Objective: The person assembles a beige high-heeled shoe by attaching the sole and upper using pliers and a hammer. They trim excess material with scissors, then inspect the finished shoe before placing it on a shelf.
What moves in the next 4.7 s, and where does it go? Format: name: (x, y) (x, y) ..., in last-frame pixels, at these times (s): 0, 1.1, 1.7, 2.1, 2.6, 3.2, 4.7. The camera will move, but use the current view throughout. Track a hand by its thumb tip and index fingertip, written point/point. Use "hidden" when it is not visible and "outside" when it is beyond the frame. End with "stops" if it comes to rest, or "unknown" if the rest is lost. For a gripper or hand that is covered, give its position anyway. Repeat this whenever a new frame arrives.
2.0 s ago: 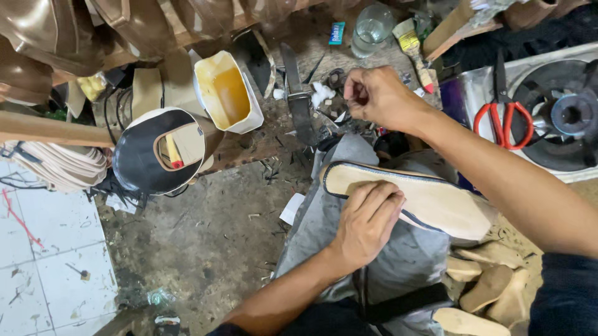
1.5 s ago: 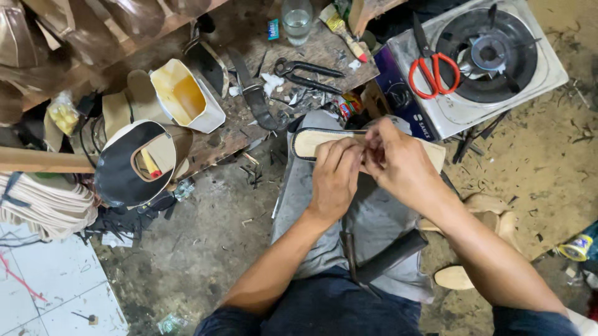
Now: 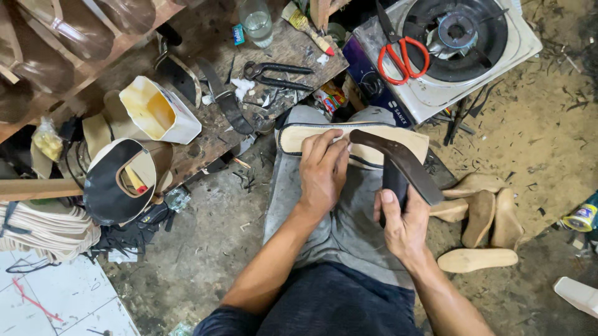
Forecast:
wooden shoe last with insole: (355, 145) (353, 146) (337, 106) (331, 108) (321, 111) (328, 138) (321, 190)
black-handled hammer: (396, 175) (389, 250) (380, 280) stops
red-handled scissors: (398, 49) (398, 49) (398, 49) (398, 49) (398, 49) (398, 49) (383, 172)
left hand: (346, 149)/(346, 139) (339, 152)/(345, 134) (328, 112)/(353, 95) (310, 115)/(350, 98) (300, 116)/(340, 102) (314, 120)/(313, 100) (318, 141)/(320, 128)
right hand: (385, 187)/(381, 182) (406, 261)/(389, 250) (380, 211)/(383, 188) (353, 195)/(374, 156) (345, 194)/(362, 158) (343, 233)/(349, 183) (364, 181)/(367, 183)

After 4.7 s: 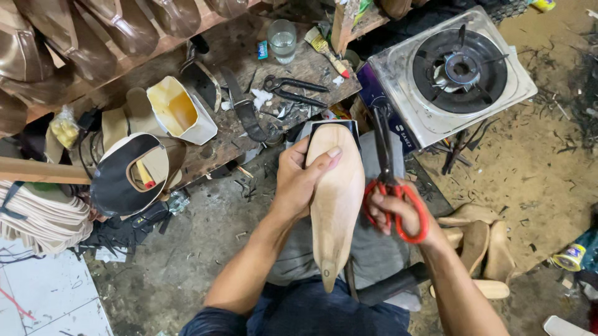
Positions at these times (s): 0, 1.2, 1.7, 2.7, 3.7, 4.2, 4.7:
wooden shoe last with insole: (335, 201) (338, 227) (326, 224) (306, 240) (381, 203) (234, 121) (242, 108)
red-handled scissors: (391, 191) (388, 209) (394, 207) (398, 208) (497, 173) (359, 206) (360, 207)
left hand: (337, 153)/(339, 142) (353, 187)/(359, 168) (350, 195)/(356, 175) (346, 226)/(351, 204) (347, 263)/(352, 217) (318, 171)/(299, 145) (318, 179)/(299, 147)
right hand: (375, 197)/(377, 200) (380, 213)/(390, 197) (384, 216)/(403, 205) (399, 217)/(415, 209) (436, 202)/(454, 171) (349, 213)/(342, 187) (337, 205)/(364, 205)

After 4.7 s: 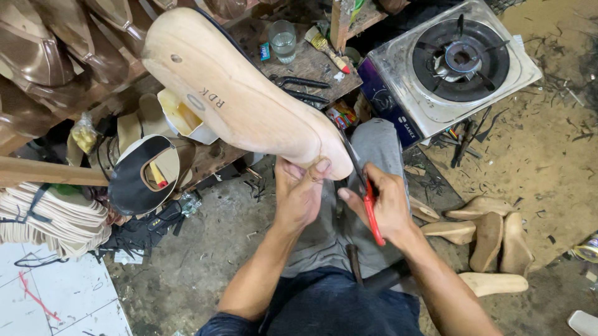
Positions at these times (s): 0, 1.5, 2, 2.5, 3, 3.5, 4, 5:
wooden shoe last with insole: (248, 98) (304, 147) (306, 151) (320, 165) (341, 151) (352, 150) (360, 148) (342, 152)
red-handled scissors: (366, 191) (405, 81) (401, 60) (405, 65) stops
bronze-beige shoe upper with black lining: (145, 176) (145, 176) (145, 176) (145, 176) (145, 176) (145, 176) (144, 171) (380, 173)
left hand: (323, 163)/(304, 134) (331, 176)/(320, 156) (334, 175)/(324, 155) (366, 183)/(356, 167) (298, 167)/(284, 149) (294, 160)/(285, 144) (170, 181)/(164, 174) (320, 194)/(317, 154)
right hand: (343, 191)/(370, 189) (404, 91)/(417, 80) (400, 72)/(411, 59) (375, 189)/(381, 187) (400, 157)/(406, 160) (412, 143)/(414, 143) (402, 154)/(423, 143) (437, 181)/(432, 156)

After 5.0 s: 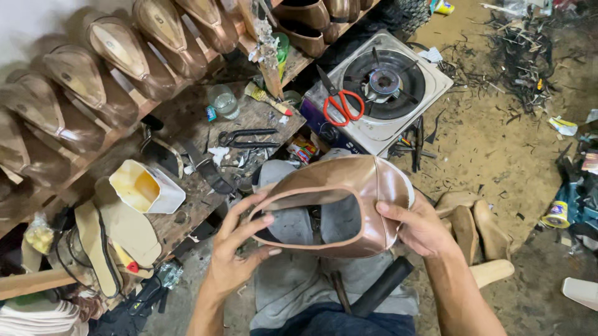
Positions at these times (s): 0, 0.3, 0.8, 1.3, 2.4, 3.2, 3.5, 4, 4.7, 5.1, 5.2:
wooden shoe last with insole: (306, 188) (301, 191) (301, 191) (301, 191) (301, 191) (301, 191) (301, 191) (301, 192) (331, 206) (338, 211) (339, 212)
bronze-beige shoe upper with black lining: (336, 207) (343, 175) (402, 18) (429, 75) (365, 123) (302, 171) (310, 187) (314, 187) (332, 201) stops
left hand: (279, 248)/(264, 213) (276, 177)/(271, 171) (375, 42)/(371, 37) (390, 81)/(386, 75) (299, 138)/(301, 129) (215, 216)/(207, 198) (247, 214)/(243, 199) (255, 215)/(251, 198) (274, 229)/(273, 209) (278, 238)/(275, 216) (280, 241)/(276, 217)
right hand: (386, 204)/(378, 181) (451, 171)/(438, 175) (327, 222)/(334, 226) (328, 220)/(331, 223) (411, 179)/(379, 176) (362, 151)/(361, 153) (356, 170)/(363, 174) (365, 168)/(368, 170) (391, 186)/(393, 188) (385, 190)/(387, 189) (384, 190)/(386, 189)

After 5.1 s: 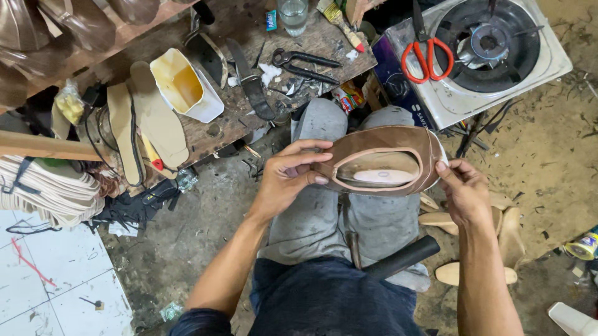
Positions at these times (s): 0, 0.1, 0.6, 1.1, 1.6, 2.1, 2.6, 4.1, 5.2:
wooden shoe last with insole: (378, 171) (380, 172) (380, 175) (350, 162) (336, 138) (293, 118) (309, 124) (389, 136) (379, 121)
bronze-beige shoe upper with black lining: (381, 161) (381, 161) (383, 164) (368, 162) (340, 157) (289, 108) (305, 118) (409, 146) (395, 132)
black pincer pliers: (304, 64) (304, 64) (304, 64) (304, 64) (304, 64) (300, 57) (352, 39) (450, 165) (424, 113)
left hand: (323, 179)/(330, 155) (325, 183)/(330, 157) (325, 189)/(329, 161) (293, 168)/(284, 147) (398, 181)/(417, 153) (279, 89)/(264, 61) (301, 106)/(289, 70) (409, 156)/(436, 123) (397, 103)/(429, 77)
right hand: (442, 165)/(444, 165) (442, 165)/(444, 164) (442, 164)/(446, 166) (442, 170)/(439, 172) (432, 169)/(419, 166) (305, 69)/(308, 63) (355, 59)/(367, 52) (438, 199)/(449, 182) (413, 146)/(435, 131)

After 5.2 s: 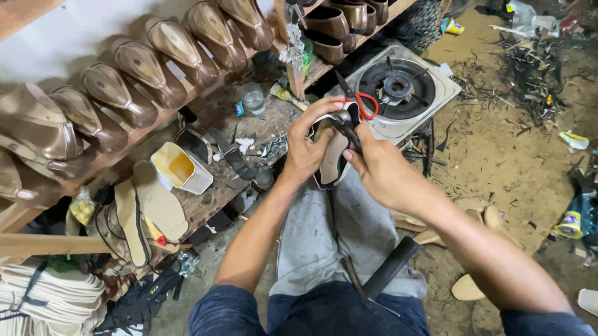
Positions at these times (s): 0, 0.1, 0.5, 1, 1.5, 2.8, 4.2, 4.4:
wooden shoe last with insole: (332, 151) (332, 156) (326, 152) (331, 155) (333, 214) (329, 218) (333, 211) (333, 211)
bronze-beige shoe upper with black lining: (335, 147) (334, 151) (330, 148) (334, 153) (334, 214) (331, 218) (335, 210) (335, 210)
black pincer pliers: (349, 131) (350, 136) (339, 140) (353, 175) (359, 182) (329, 170) (337, 279) (337, 279)
left hand: (330, 130)/(339, 107) (330, 133)/(339, 109) (326, 143)/(335, 109) (325, 124)/(333, 91) (329, 180)/(317, 147) (331, 185)/(330, 165) (239, 135)/(240, 128) (247, 137)/(245, 129)
right hand: (348, 152)/(358, 139) (351, 157)/(363, 144) (338, 160)/(350, 150) (364, 193)/(364, 180) (359, 196)/(360, 196) (341, 182)/(347, 180) (400, 285)/(375, 268) (389, 272)/(382, 263)

